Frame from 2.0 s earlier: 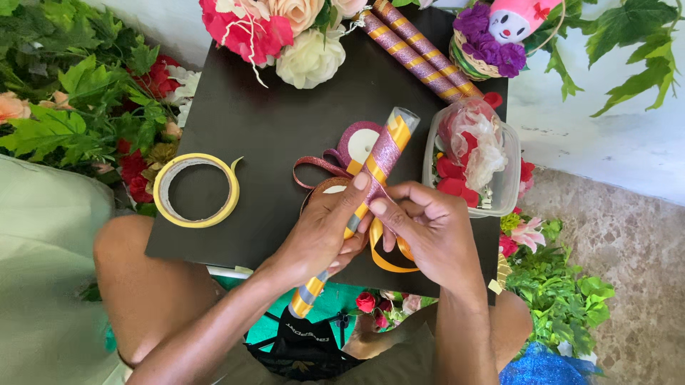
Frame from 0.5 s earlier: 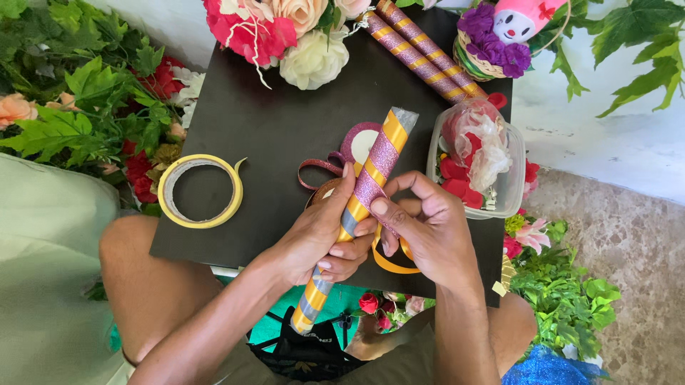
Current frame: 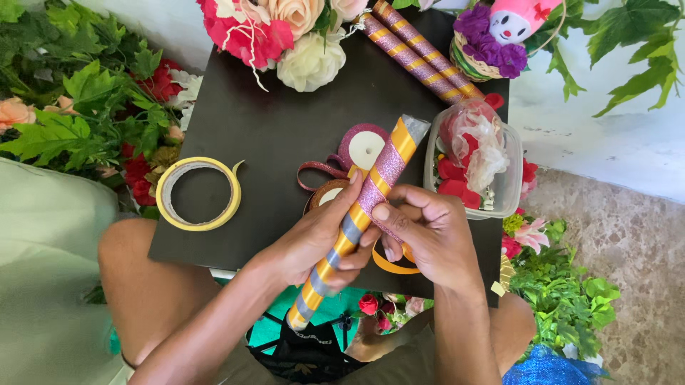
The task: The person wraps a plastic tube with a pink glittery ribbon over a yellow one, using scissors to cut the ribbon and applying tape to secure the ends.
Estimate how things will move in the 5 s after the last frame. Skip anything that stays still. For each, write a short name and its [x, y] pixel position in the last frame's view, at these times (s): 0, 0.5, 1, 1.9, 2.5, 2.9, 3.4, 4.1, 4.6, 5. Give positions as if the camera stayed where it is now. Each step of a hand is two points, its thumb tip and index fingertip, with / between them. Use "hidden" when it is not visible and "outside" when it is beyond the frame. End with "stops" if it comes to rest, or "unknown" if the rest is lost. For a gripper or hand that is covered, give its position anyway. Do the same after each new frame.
ribbon-wrapped plastic tube: [358, 219] [356, 206] [355, 208] [360, 217] [359, 204] [356, 203] [358, 207] [371, 204] [359, 196] [359, 197]
left hand: [355, 176]/[366, 242] [363, 167]/[367, 231] [348, 163]/[358, 229] [357, 171]/[366, 246] [361, 169]/[365, 233] [351, 164]/[359, 229] [350, 166]/[354, 235] [366, 172]/[375, 245] [355, 169]/[361, 234] [347, 166]/[357, 232]

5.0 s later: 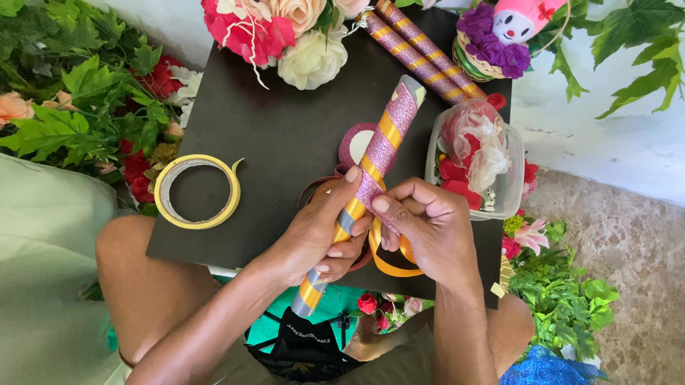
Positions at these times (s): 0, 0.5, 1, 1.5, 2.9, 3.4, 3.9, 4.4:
ribbon-wrapped plastic tube: [360, 196] [361, 199] [365, 204] [371, 192] [364, 192] [373, 194] [369, 179] [365, 181]
left hand: [347, 164]/[357, 231] [347, 165]/[354, 234] [355, 169]/[353, 241] [368, 180]/[368, 236] [349, 162]/[355, 232] [364, 168]/[377, 241] [357, 166]/[365, 229] [348, 163]/[359, 227]
right hand: [378, 202]/[375, 212] [376, 205]/[373, 209] [376, 211]/[367, 211] [377, 200]/[370, 194] [375, 205]/[372, 202] [380, 209]/[373, 207] [376, 200]/[373, 203] [376, 198]/[372, 210]

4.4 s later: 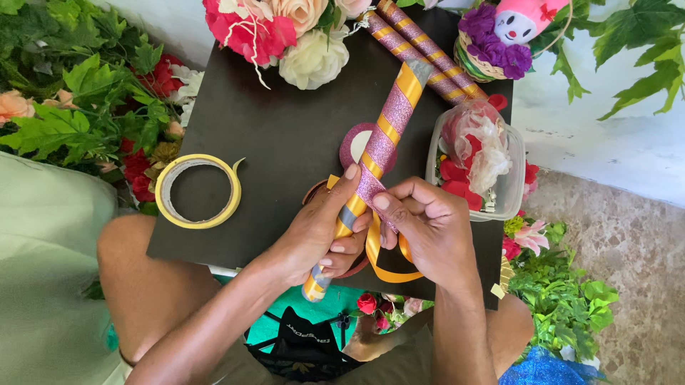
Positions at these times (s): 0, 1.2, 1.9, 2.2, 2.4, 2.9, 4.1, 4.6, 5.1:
ribbon-wrapped plastic tube: [366, 182] [379, 181] [370, 175] [371, 176] [372, 177] [374, 179] [369, 158] [369, 162] [371, 167]
left hand: [349, 163]/[359, 228] [362, 166]/[374, 231] [350, 166]/[360, 226] [347, 162]/[360, 229] [348, 162]/[358, 229] [349, 163]/[355, 234] [349, 161]/[359, 221] [346, 159]/[360, 220] [350, 162]/[357, 228]

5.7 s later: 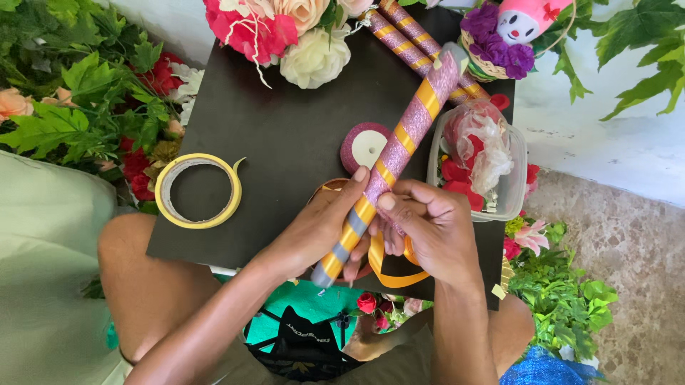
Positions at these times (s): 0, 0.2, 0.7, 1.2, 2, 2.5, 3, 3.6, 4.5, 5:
ribbon-wrapped plastic tube: [389, 167] [389, 161] [372, 145] [374, 150] [382, 164] [395, 156] [380, 144] [383, 150] [402, 150] [392, 141]
left hand: [365, 165]/[375, 233] [370, 179]/[367, 232] [352, 159]/[361, 218] [346, 157]/[359, 221] [347, 161]/[352, 236] [364, 173]/[370, 233] [355, 162]/[359, 224] [352, 160]/[356, 227] [364, 166]/[368, 231] [362, 167]/[367, 226]
right hand: [383, 200]/[374, 201] [379, 195]/[371, 194] [380, 198]/[377, 204] [376, 198]/[375, 209] [374, 208]/[363, 208] [378, 195]/[370, 194] [377, 199]/[374, 209] [377, 200]/[376, 215] [381, 202]/[375, 202] [375, 199]/[370, 203]

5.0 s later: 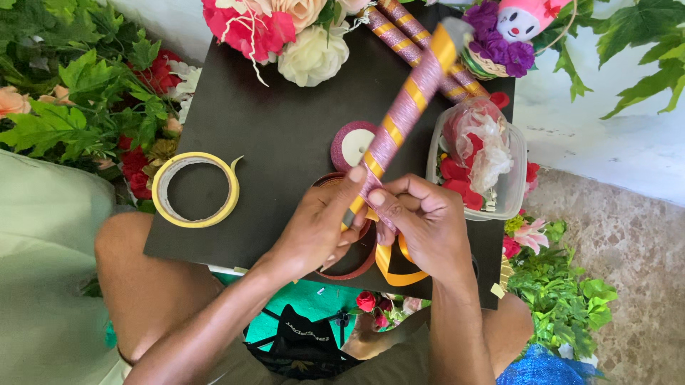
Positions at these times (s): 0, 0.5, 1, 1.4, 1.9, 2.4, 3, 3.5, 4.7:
ribbon-wrapped plastic tube: [390, 139] [383, 142] [387, 144] [391, 150] [402, 141] [352, 100] [298, 73] [194, 60] [338, 94]
pink glitter ribbon roll: [358, 147] [358, 147] [358, 147] [358, 147] [358, 147] [353, 155] [356, 104] [449, 101] [368, 134]
left hand: [360, 166]/[364, 225] [348, 158]/[356, 222] [347, 160]/[350, 226] [351, 165]/[345, 232] [373, 180]/[369, 226] [317, 160]/[319, 216] [273, 141]/[287, 200] [177, 114]/[234, 183] [309, 151]/[318, 211]
right hand: [373, 198]/[368, 202] [373, 201]/[375, 219] [373, 204]/[374, 221] [368, 207]/[372, 222] [370, 208]/[364, 210] [356, 149]/[358, 128] [343, 114]/[363, 90] [409, 101]/[417, 83] [332, 205]/[326, 190]

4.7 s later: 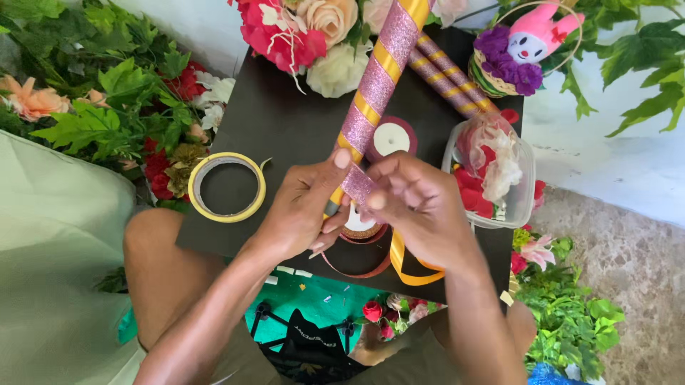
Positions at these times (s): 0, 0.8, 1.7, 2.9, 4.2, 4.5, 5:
ribbon-wrapped plastic tube: [370, 102] [394, 118] [406, 140] [399, 125] [412, 139] [430, 132] [413, 121]
left hand: [341, 152]/[345, 208] [339, 151]/[370, 215] [358, 153]/[378, 226] [362, 156]/[373, 216] [364, 154]/[371, 223] [373, 160]/[394, 222] [374, 161]/[375, 220]
right hand: [361, 200]/[354, 188] [380, 196]/[378, 203] [381, 199]/[372, 187] [385, 196]/[382, 206] [384, 199]/[374, 196] [396, 191]/[385, 187] [389, 196]/[386, 206]

